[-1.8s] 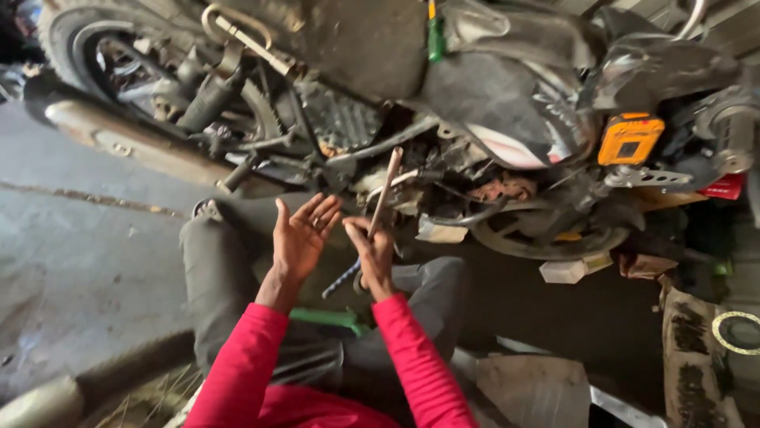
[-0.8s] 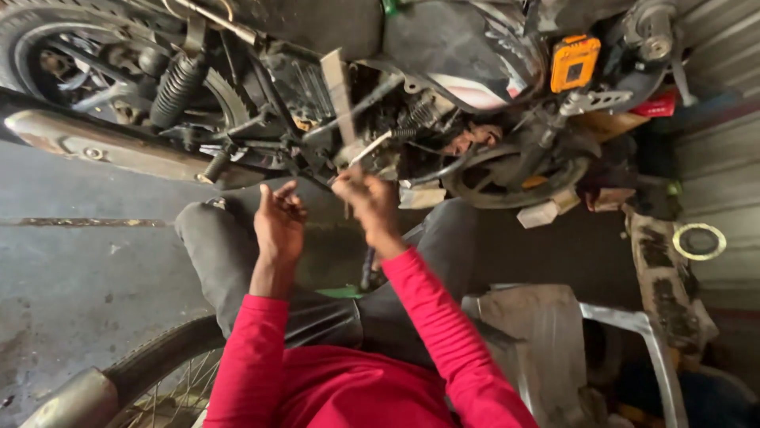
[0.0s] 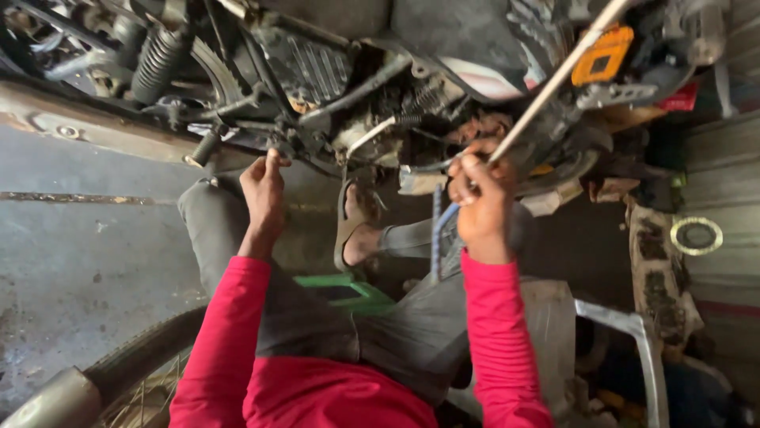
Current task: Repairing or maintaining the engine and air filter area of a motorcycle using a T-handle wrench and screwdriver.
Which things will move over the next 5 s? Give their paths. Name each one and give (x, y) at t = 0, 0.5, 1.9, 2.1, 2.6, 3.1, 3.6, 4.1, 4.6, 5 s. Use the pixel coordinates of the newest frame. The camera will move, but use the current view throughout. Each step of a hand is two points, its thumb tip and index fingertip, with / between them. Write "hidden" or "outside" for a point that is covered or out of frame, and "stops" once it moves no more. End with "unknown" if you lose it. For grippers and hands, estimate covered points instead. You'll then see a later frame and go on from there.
T-handle wrench with blue grip: (505, 145) (389, 82) (375, 61) (375, 62) (375, 68) (380, 70) (379, 67) (373, 65) (370, 63) (367, 60)
left hand: (273, 150)/(287, 163) (289, 97)/(253, 73) (316, 96)/(265, 84) (315, 99)/(264, 87) (313, 95)/(271, 86) (310, 93)/(277, 89) (308, 99)/(279, 102) (305, 98)/(283, 111) (295, 94)/(289, 96) (294, 95)/(285, 97)
right hand: (470, 158)/(474, 149) (354, 79)/(363, 80) (357, 54)/(363, 56) (357, 55)/(360, 56) (357, 61)/(363, 61) (359, 64)/(365, 63) (358, 65)/(363, 64) (352, 62)/(358, 60) (347, 60)/(352, 66) (344, 56)/(346, 57)

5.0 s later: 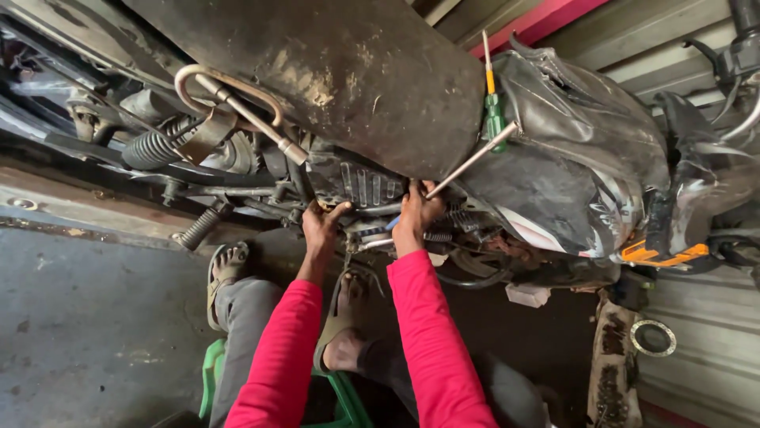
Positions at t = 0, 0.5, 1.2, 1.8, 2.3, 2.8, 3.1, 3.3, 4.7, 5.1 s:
T-handle wrench with blue grip: (437, 189) (436, 186) (434, 185) (432, 182) (434, 183) (434, 186) (431, 187) (432, 191) (447, 270) (444, 261)
black ribbed air filter cover: (361, 184) (361, 184) (358, 180) (357, 178) (359, 178) (357, 181) (355, 181) (350, 183) (346, 257) (349, 241)
left hand: (348, 203)/(335, 199) (345, 202)/(334, 197) (342, 201)/(329, 192) (336, 203)/(321, 193) (340, 204)/(327, 194) (334, 196)/(300, 176) (334, 194)/(300, 176) (329, 198)/(300, 176) (299, 263)/(294, 251) (304, 251)/(294, 240)
right hand: (412, 177)/(415, 180) (410, 177)/(414, 179) (408, 176)/(414, 178) (408, 174)/(413, 176) (409, 175)/(414, 174) (409, 177)/(413, 179) (408, 175)/(412, 175) (409, 182)/(413, 177) (419, 266)/(425, 259) (419, 253)/(425, 247)

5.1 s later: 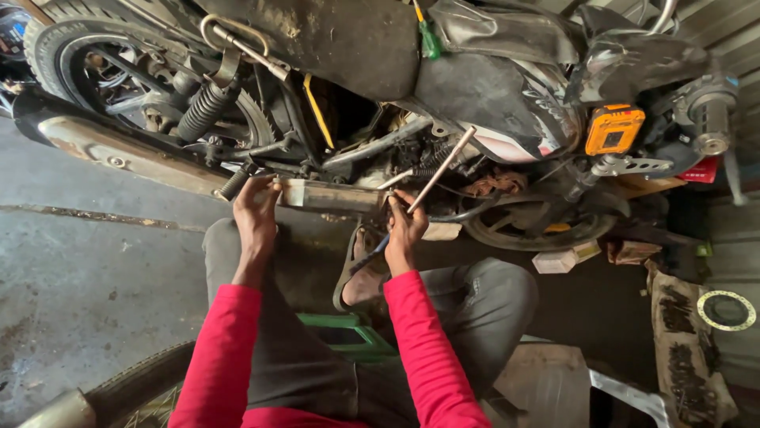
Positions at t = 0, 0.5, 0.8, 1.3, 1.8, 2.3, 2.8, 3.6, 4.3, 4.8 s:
T-handle wrench with blue grip: (416, 204) (413, 205) (405, 186) (399, 138) (405, 138) (409, 139) (402, 137) (400, 136) (400, 139) (400, 143)
black ribbed air filter cover: (332, 197) (332, 200) (326, 180) (321, 138) (334, 127) (340, 123) (340, 118) (340, 117) (341, 123) (343, 124)
left hand: (279, 185)/(272, 178) (279, 192)/(274, 183) (275, 169)/(269, 163) (272, 131)/(268, 125) (288, 102)/(287, 95) (296, 87)/(292, 87) (296, 81)/(292, 87) (289, 81)/(290, 87) (293, 89)/(290, 92) (299, 92)/(289, 107)
right hand: (391, 199)/(397, 193) (386, 201)/(393, 195) (380, 181)/(387, 175) (375, 137)/(380, 131) (382, 135)/(387, 131) (388, 127)/(393, 127) (376, 132)/(388, 129) stops

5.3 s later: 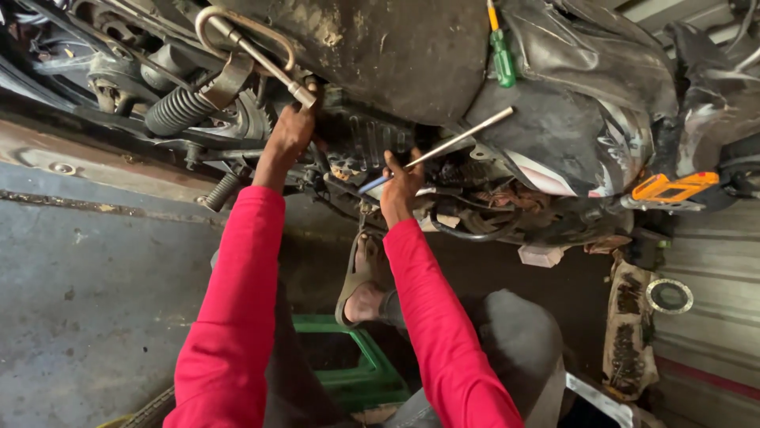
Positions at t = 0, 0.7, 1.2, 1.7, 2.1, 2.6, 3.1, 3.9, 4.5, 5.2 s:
T-handle wrench with blue grip: (423, 158) (406, 165) (416, 170) (415, 171) (414, 171) (413, 173) (420, 172) (423, 175) stops
left hand: (311, 112)/(315, 89) (342, 163)/(328, 153) (344, 161)/(337, 150) (346, 168)/(330, 150) (347, 166)/(329, 156) (354, 176)/(328, 163) (344, 158)/(328, 156) (333, 145)/(312, 123) (332, 144)/(305, 113) (324, 145)/(295, 107)
right hand: (388, 155)/(413, 145) (378, 165)/(420, 157) (378, 168)/(419, 163) (378, 171)/(420, 161) (377, 172)/(420, 162) (377, 172)/(418, 160) (389, 169)/(415, 157) (397, 166)/(411, 163) (399, 167)/(409, 165) (398, 168)/(405, 168)

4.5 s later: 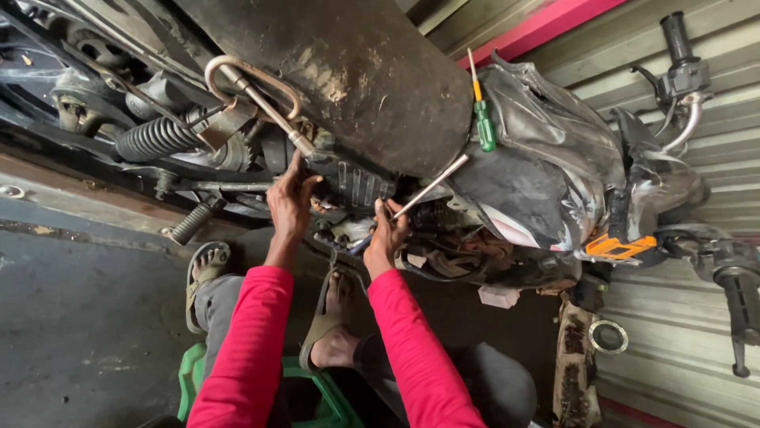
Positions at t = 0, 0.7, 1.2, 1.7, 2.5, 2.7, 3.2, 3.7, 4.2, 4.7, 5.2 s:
T-handle wrench with blue grip: (401, 212) (400, 213) (399, 215) (404, 244) (394, 254) (381, 229) (349, 193) (418, 310) (440, 361) (454, 340) (400, 300)
left hand: (319, 176)/(297, 146) (311, 177)/(287, 140) (319, 182)/(288, 144) (321, 197)/(294, 158) (321, 189)/(301, 161) (323, 188)/(304, 163) (324, 190)/(294, 152) (328, 196)/(293, 150) (327, 194)/(311, 153) stops
right hand: (379, 201)/(388, 200) (377, 202)/(384, 202) (377, 204)/(384, 201) (391, 237)/(392, 234) (368, 246)/(366, 244) (358, 217)/(355, 214) (346, 189)/(348, 191) (409, 332)/(400, 308) (496, 410)/(428, 389) (392, 424)/(402, 406) (390, 369)/(392, 374)

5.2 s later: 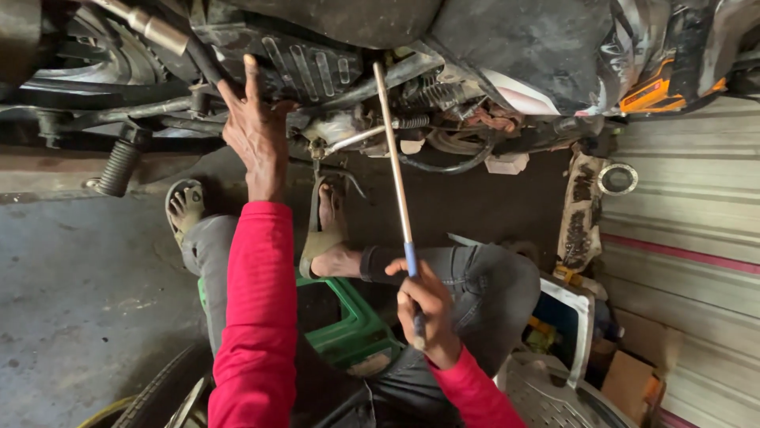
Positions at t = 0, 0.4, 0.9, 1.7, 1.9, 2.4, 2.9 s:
T-handle wrench with blue grip: (404, 220) (399, 205) (396, 200) (419, 191) (413, 190) (435, 180) (430, 194)
left hand: (290, 107)/(245, 54) (289, 106)/(244, 55) (291, 105)/(242, 53) (289, 104)/(242, 52) (288, 104)/(240, 50) (291, 105)/(245, 50) (289, 103)/(234, 42)
right hand: (405, 298)/(408, 303) (400, 284)/(401, 287) (390, 274)/(394, 278) (462, 301)/(442, 235) (454, 298)/(444, 248) (482, 275)/(492, 254) (442, 278)/(460, 256)

